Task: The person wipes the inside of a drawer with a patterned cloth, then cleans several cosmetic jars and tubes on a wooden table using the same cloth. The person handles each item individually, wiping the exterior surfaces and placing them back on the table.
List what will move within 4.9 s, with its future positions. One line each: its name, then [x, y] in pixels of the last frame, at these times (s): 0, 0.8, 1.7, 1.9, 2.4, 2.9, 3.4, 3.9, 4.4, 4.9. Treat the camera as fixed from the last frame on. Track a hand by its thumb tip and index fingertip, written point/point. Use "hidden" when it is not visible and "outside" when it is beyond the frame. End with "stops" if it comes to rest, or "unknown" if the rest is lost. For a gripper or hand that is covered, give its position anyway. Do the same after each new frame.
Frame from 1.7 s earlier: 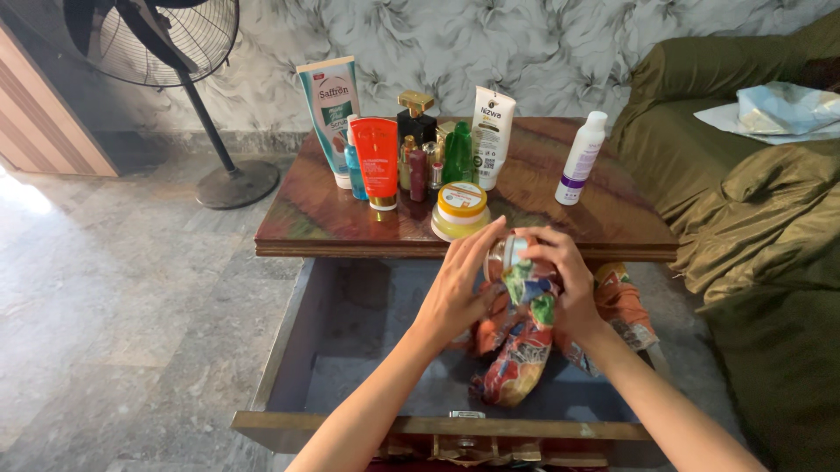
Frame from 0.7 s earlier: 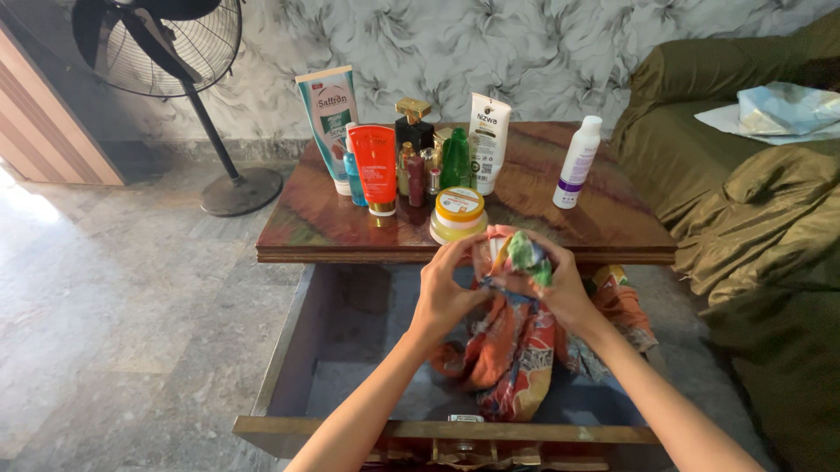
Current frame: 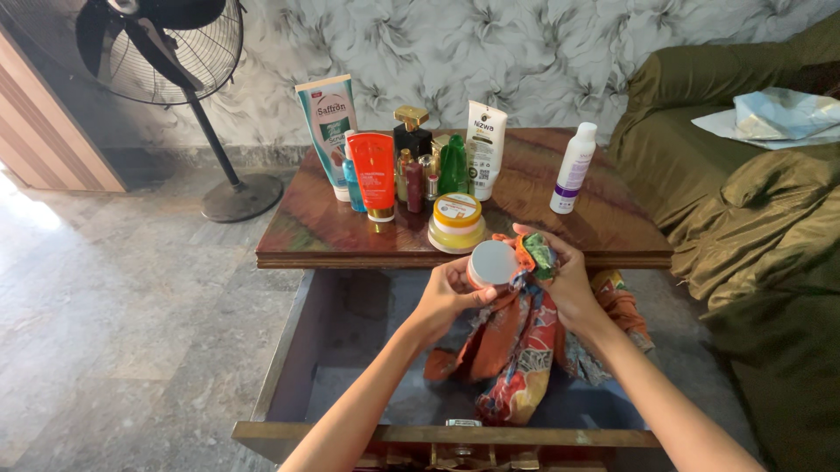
orange patterned cloth: [525, 325] [523, 330] [518, 333] [516, 334] [521, 334] [515, 336] [511, 336] [518, 336] [525, 331] [519, 340]
small jar with white lid: [491, 266] [486, 270] [470, 277] [474, 274] [483, 263] [478, 270] [476, 262] [484, 270] [492, 263] [494, 273]
left hand: [497, 294]/[501, 262] [493, 281]/[502, 258] [462, 254]/[481, 259] [456, 255]/[482, 257] [477, 264]/[491, 251] [480, 273]/[493, 255] [462, 256]/[495, 260] [472, 260]/[501, 256] [479, 269]/[495, 239] [511, 303]/[495, 244]
right hand: [516, 262]/[517, 227] [496, 296]/[502, 239] [501, 301]/[498, 262] [501, 293]/[496, 252] [509, 285]/[519, 245] [510, 293]/[504, 258] [494, 302]/[488, 278] [509, 288]/[508, 244] [509, 292]/[536, 258] [496, 295]/[520, 237]

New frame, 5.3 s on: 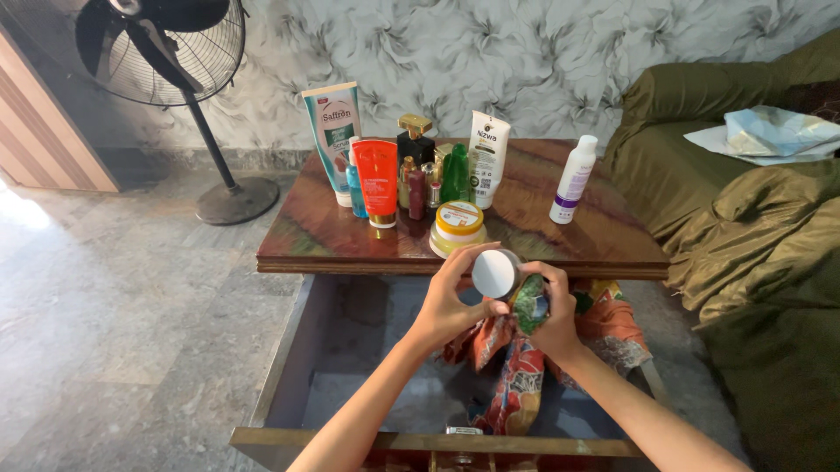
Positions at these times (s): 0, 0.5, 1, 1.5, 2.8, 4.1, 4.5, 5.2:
orange patterned cloth: [518, 344] [513, 339] [515, 339] [515, 340] [515, 340] [533, 335] [530, 337] [522, 348]
small jar with white lid: [496, 274] [483, 246] [458, 193] [458, 198] [480, 201] [536, 196] stops
cream jar with orange lid: [459, 220] [459, 220] [459, 220] [459, 220] [478, 226] [530, 219] stops
wide yellow jar: [451, 243] [451, 243] [451, 243] [451, 243] [476, 245] [525, 239] stops
left hand: [512, 312]/[496, 245] [492, 272]/[468, 237] [474, 205]/[441, 195] [475, 212]/[440, 194] [487, 257]/[457, 211] [543, 247]/[498, 219] [458, 231]/[432, 217] [401, 225]/[358, 210]
right hand: [508, 301]/[530, 265] [501, 309]/[524, 254] [502, 305]/[515, 253] [502, 305]/[511, 255] [508, 301]/[514, 257] [540, 265]/[570, 249] [536, 272]/[560, 250] [513, 288]/[535, 263]

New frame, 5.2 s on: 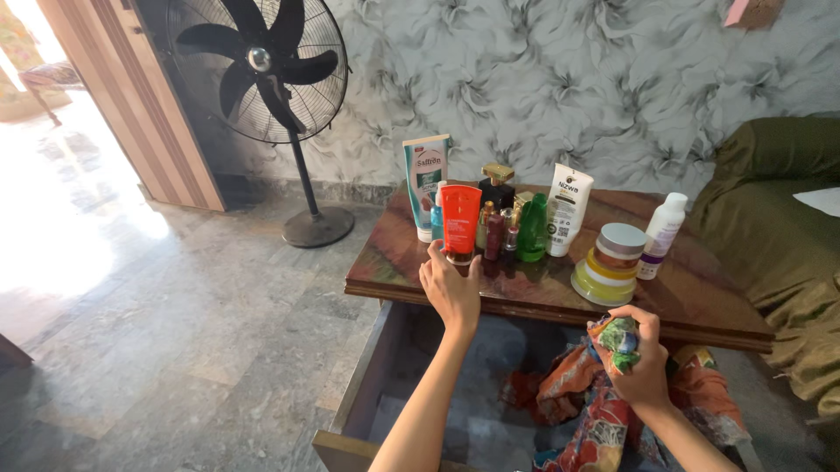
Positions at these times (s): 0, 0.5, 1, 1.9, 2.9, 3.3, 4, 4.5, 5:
orange patterned cloth: [598, 400] [602, 403] [601, 397] [569, 321] [536, 342] [540, 334] [528, 329] [547, 331] [546, 328]
red-orange tube with gold cap: [459, 223] [466, 223] [468, 228] [560, 243] [518, 234] [504, 228] [490, 225] [549, 242] [570, 241]
left hand: [479, 260]/[439, 242] [480, 259]/[445, 245] [481, 260]/[454, 243] [546, 296]/[541, 259] [521, 268]/[526, 250] [511, 264]/[513, 246] [499, 261]/[497, 244] [518, 259]/[541, 256] [534, 281]/[548, 267]
right hand: [591, 335]/[618, 312] [596, 337]/[617, 314] [589, 341]/[610, 315] [579, 246]/[632, 234] [561, 297]/[577, 250] [622, 285]/[616, 281] [546, 290]/[562, 264] [561, 280]/[589, 247] [539, 296]/[547, 267]

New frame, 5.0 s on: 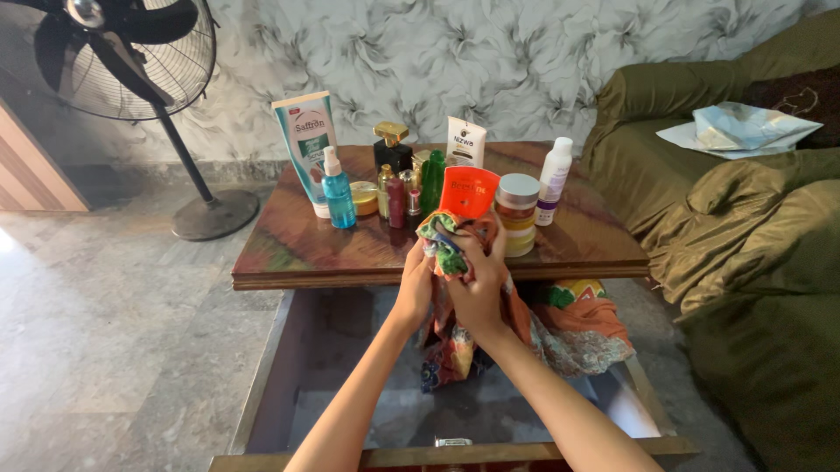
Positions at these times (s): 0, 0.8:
right hand: [439, 260]/[444, 230] [451, 257]/[468, 237]

